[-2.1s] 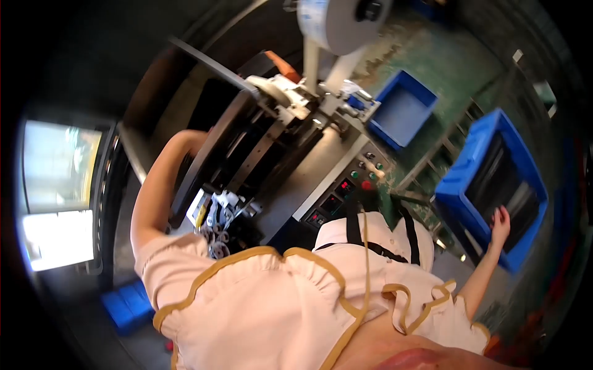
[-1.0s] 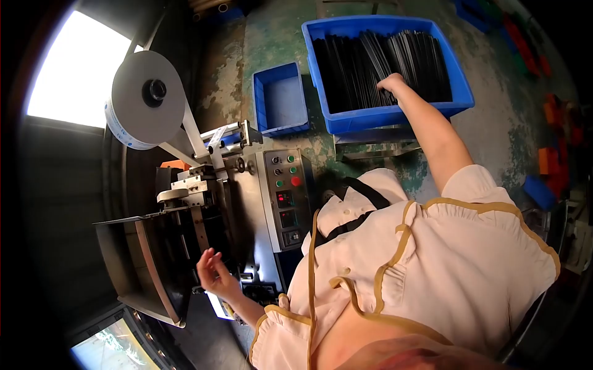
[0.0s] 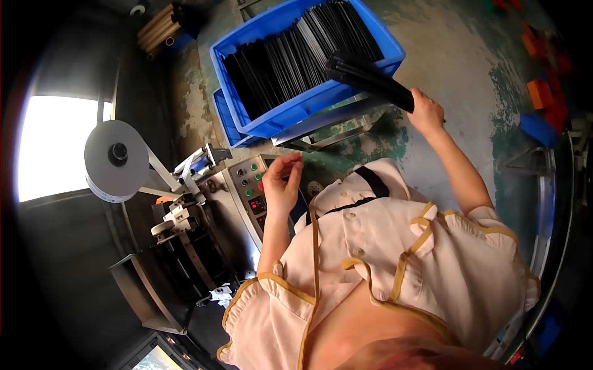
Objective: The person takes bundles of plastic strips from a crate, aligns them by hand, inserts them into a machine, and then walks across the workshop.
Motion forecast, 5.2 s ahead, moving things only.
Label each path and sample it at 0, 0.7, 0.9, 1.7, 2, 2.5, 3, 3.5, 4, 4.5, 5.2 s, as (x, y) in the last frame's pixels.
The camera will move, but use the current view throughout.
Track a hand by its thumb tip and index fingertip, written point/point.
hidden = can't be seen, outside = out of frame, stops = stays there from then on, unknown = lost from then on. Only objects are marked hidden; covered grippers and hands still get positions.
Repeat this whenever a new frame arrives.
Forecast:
bundle of black plastic strips: (372, 81) (296, 126) (299, 152) (283, 149) (287, 151) (289, 156) (295, 153) (293, 153) (291, 157) (301, 158) (299, 153)
left hand: (298, 163)/(297, 156) (251, 113)/(290, 84) (274, 140)/(297, 102) (239, 161)/(266, 137) (256, 165)/(271, 145) (283, 160)/(280, 145) (286, 158)/(284, 147) (283, 157)/(284, 148) (289, 163)/(288, 154) (285, 167)/(288, 154) (288, 163)/(289, 146)
right hand: (411, 107)/(412, 94) (323, 197)/(313, 176) (323, 198)/(304, 169) (309, 188)/(301, 167) (316, 186)/(308, 164) (312, 195)/(303, 163) (319, 188)/(309, 161) (317, 184)/(314, 163) (307, 183)/(301, 162) (329, 178)/(318, 169) (323, 181)/(313, 167)

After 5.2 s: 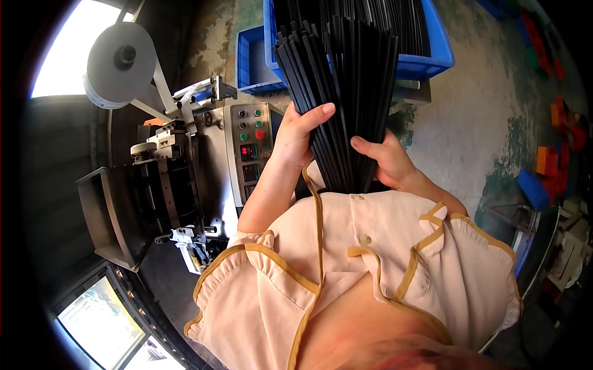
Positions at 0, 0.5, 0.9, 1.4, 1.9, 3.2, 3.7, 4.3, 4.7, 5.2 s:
bundle of black plastic strips: (341, 102) (338, 98) (326, 106) (332, 80) (366, 97) (346, 96) (350, 94) (347, 94) (344, 96) (330, 96)
left hand: (331, 105)/(332, 91) (312, 110)/(320, 90) (292, 111)/(311, 91) (361, 97)/(329, 52) (370, 130)/(389, 116) (330, 155)/(338, 135) (340, 164)/(346, 137) (330, 163)/(339, 137) (311, 160)/(330, 134) (347, 154)/(349, 133)
right hand: (354, 139)/(345, 123) (358, 139)/(348, 122) (360, 139)/(348, 119) (322, 142)/(317, 130) (363, 73)/(357, 69) (377, 95)/(359, 76) unknown

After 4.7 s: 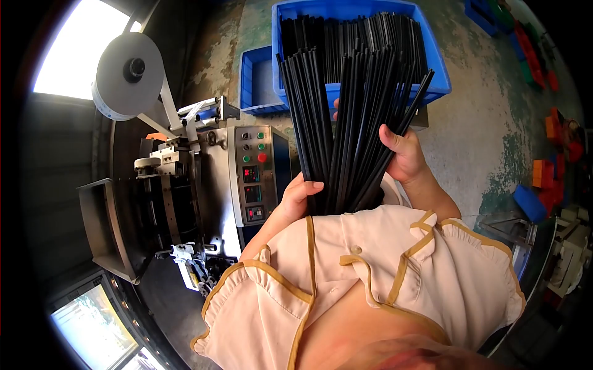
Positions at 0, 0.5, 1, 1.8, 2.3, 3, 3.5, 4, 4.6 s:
bundle of black plastic strips: (348, 128) (336, 128) (277, 151) (96, 236) (124, 217) (122, 206) hidden hidden hidden
bundle of black plastic strips: hidden hidden hidden hidden hidden hidden (363, 47) (360, 44) (370, 36)
left hand: (318, 187)/(334, 162) (352, 182)/(353, 162) (216, 139)/(212, 103) (114, 274)/(105, 272) (132, 247)/(123, 237) (138, 231)/(139, 234) (143, 208)/(143, 208) (127, 210)/(128, 206) (89, 225)/(86, 219)

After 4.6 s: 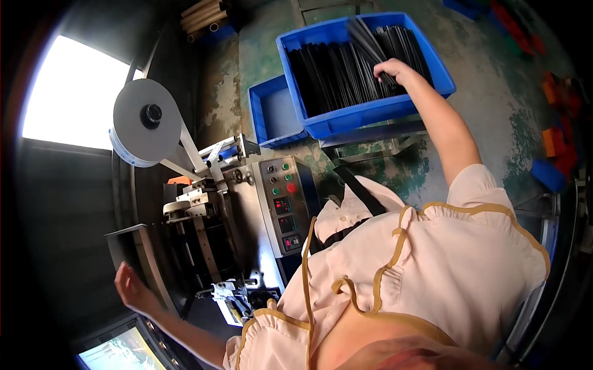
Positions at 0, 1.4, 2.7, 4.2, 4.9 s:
bundle of black plastic strips: (373, 54) (428, 168) (414, 171) (419, 155) (408, 159)
left hand: (129, 271)/(124, 265) (445, 165)/(427, 135) (433, 198)/(427, 160) (407, 202)/(410, 183) (390, 206)/(392, 184)
right hand: (375, 73)/(376, 76) (437, 215)/(410, 193) (413, 240)/(394, 223) (438, 147)/(423, 132) (438, 158)/(420, 135)

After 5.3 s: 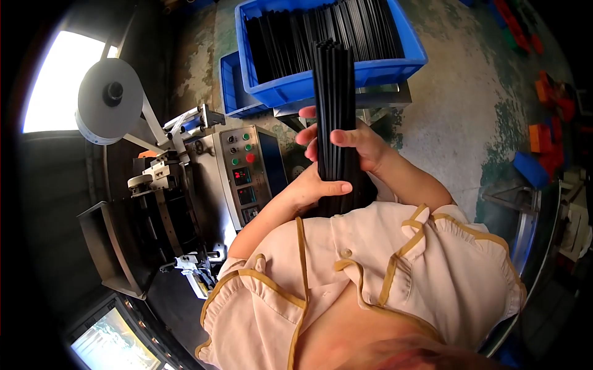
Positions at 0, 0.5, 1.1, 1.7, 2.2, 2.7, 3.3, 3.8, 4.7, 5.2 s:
bundle of black plastic strips: (337, 125) (253, 163) (128, 229) hidden hidden hidden hidden hidden hidden hidden
few thin black plastic strips: hidden hidden hidden hidden hidden hidden hidden (358, 15) (462, 84) (462, 87)
left hand: (349, 188)/(356, 168) (211, 146)/(218, 125) (133, 270)/(119, 265) (126, 249)/(121, 248) (114, 247)/(108, 243) (116, 223)/(111, 221) (222, 150)/(216, 144) (360, 50)/(342, 28) (437, 92)/(435, 103) (435, 96)/(428, 106)
right hand: (335, 138)/(305, 116) (239, 179)/(233, 173) (260, 112)/(249, 119) (287, 59)/(285, 56) (345, 27)/(346, 29) (319, 17)/(325, 8) (314, 8)/(323, 9) outside (447, 94)/(445, 93) (450, 91)/(444, 91)

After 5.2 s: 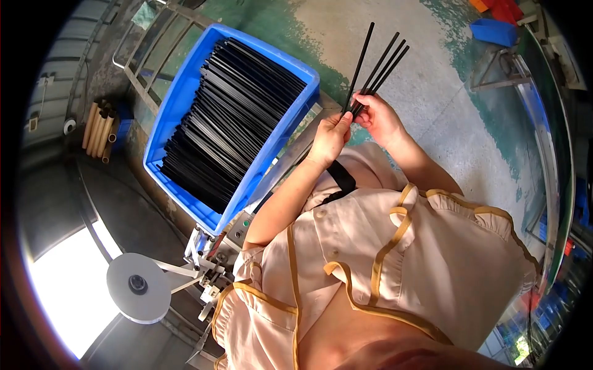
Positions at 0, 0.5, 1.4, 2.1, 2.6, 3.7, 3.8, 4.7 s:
few thin black plastic strips: (371, 74) (364, 80) (343, 95) (173, 312) (224, 360) hidden hidden hidden
bundle of black plastic strips: hidden hidden hidden hidden hidden (265, 123) (296, 158) (224, 240)
left hand: (349, 113)/(351, 129) (345, 119)/(353, 134) (331, 132)/(344, 141) (208, 330)/(211, 326) (241, 369)/outside (228, 302)/(223, 298) (233, 285)/(228, 279) (216, 250)/(211, 230)
right hand: (361, 95)/(355, 96) (359, 105)/(352, 102) (372, 90)/(367, 87) (255, 101)/(257, 80) (273, 96)/(286, 72) (289, 173)/(286, 157) (314, 190)/(310, 177) (254, 261)/(243, 237)

